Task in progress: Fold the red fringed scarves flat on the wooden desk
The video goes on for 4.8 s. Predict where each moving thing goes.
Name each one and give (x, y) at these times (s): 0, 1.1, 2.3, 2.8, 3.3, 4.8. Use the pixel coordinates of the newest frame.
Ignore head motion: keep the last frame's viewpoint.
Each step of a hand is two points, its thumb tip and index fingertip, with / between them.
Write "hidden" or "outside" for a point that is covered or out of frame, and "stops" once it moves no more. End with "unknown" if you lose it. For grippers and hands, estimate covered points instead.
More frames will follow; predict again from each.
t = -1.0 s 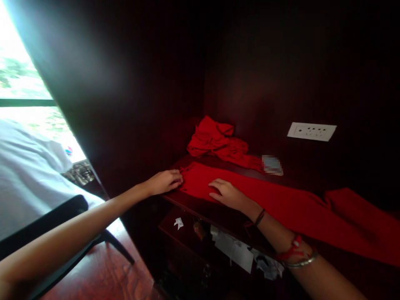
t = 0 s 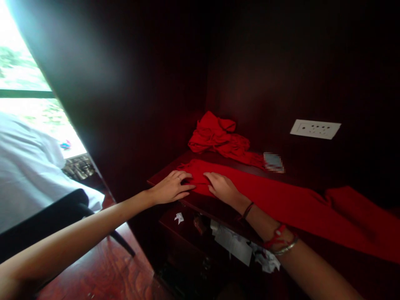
left hand: (188, 193)/(195, 187) (189, 184)/(190, 177) (190, 175)/(190, 175) (196, 177)/(198, 169) (200, 164)/(197, 164) (196, 179)/(201, 173)
right hand: (209, 184)/(204, 175) (201, 177)/(202, 179) (202, 191)/(196, 188) (207, 190)/(195, 187) (208, 191)/(196, 187) (214, 187)/(205, 176)

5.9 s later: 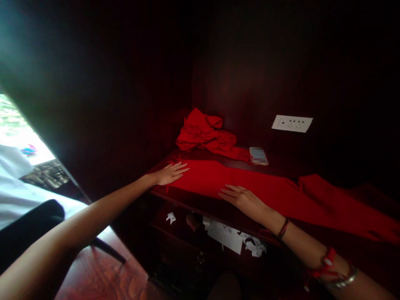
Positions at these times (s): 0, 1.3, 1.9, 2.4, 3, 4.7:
right hand: (233, 199)/(218, 194) (212, 166)/(212, 161) (209, 175)/(206, 174) (211, 172)/(206, 170) stops

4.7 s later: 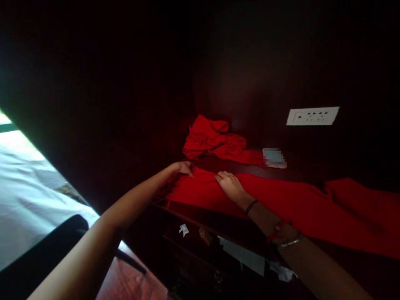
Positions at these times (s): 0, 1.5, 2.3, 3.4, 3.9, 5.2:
left hand: (193, 177)/(195, 172) (190, 170)/(188, 171) (195, 181)/(203, 176) (184, 177)/(188, 173) (184, 173)/(188, 173) (201, 175)/(201, 167)
right hand: (219, 181)/(216, 180) (213, 188)/(208, 190) (213, 185)/(205, 186) (206, 178)/(204, 172) (208, 179)/(206, 174) (214, 176)/(212, 170)

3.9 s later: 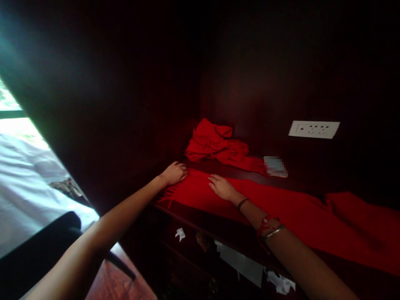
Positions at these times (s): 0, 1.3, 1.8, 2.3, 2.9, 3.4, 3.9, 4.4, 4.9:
long red fringed scarf: (292, 215) (292, 213) (259, 205) (261, 204) (259, 202) (266, 206) (259, 206) (263, 207) (262, 202)
left hand: (186, 176)/(190, 176) (204, 179)/(203, 170) (197, 183)/(198, 174) (196, 182)/(199, 175) (197, 183)/(199, 175) (213, 183)/(213, 176) (215, 186)/(215, 177) (215, 208)/(231, 202) (214, 194)/(219, 191)
right hand: (210, 184)/(208, 178) (216, 181)/(214, 174) (290, 209)/(286, 196) (376, 210)/(366, 208) (255, 223)/(244, 215) (241, 202)/(238, 187) (299, 211)/(299, 197) (291, 237)/(274, 219) (293, 227)/(280, 213)

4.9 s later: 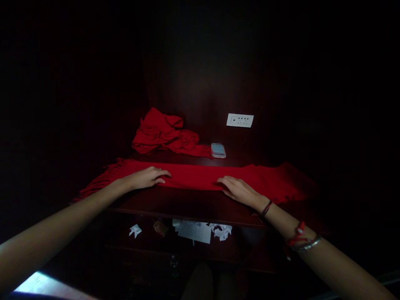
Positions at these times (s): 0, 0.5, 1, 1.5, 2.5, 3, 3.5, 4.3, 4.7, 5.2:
long red fringed scarf: (205, 178) (205, 178) (204, 181) (207, 181) hidden (194, 181) stops
left hand: (165, 180)/(171, 177) (163, 184)/(162, 185) (152, 188)/(160, 191) (200, 175)/(198, 172) (177, 179)/(182, 171) (177, 179)/(183, 171) (177, 179)/(181, 171) (176, 179)/(181, 171) (173, 178)/(180, 172) (177, 179)/(182, 171)
right hand: (223, 190)/(216, 183) (222, 191)/(217, 188) (217, 197)/(215, 198) (241, 198)/(231, 193) unknown

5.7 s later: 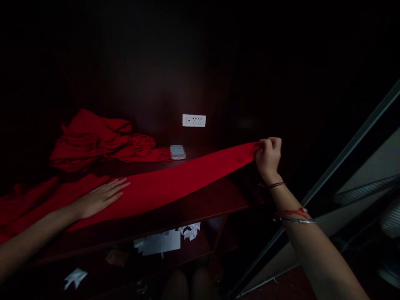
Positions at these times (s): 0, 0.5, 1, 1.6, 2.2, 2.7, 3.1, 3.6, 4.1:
long red fringed scarf: (147, 191) (152, 193) (154, 192) (159, 191) (155, 187) (155, 187) (155, 188) stops
left hand: (119, 194)/(128, 184) (140, 182)/(142, 176) (159, 186)/(162, 175) (164, 186)/(167, 176) (177, 202)/(183, 194) (178, 200)/(187, 189) (178, 203)/(187, 191) (172, 188)/(175, 179) (174, 188)/(174, 179)
right hand: (261, 151)/(256, 145) (236, 179)/(235, 173) (236, 156)/(237, 156) (199, 180)/(196, 173) (210, 194)/(204, 193) (213, 195)/(209, 195) (210, 191)/(206, 191) (201, 186)/(198, 177) (237, 169)/(239, 171)

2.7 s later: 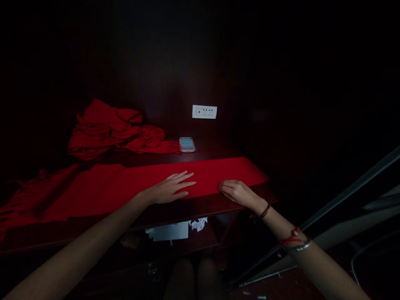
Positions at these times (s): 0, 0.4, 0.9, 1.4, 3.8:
long red fringed scarf: (164, 179) (165, 181) (166, 184) (165, 182) (143, 185)
left hand: (187, 194)/(196, 184) (187, 197)/(197, 186) (181, 181)/(184, 172) (183, 181)/(183, 172) (75, 183)/(88, 174)
right hand: (222, 191)/(218, 191) (220, 187)/(215, 187) (210, 181)/(207, 171) (248, 165)/(250, 167) (193, 176)/(198, 166)

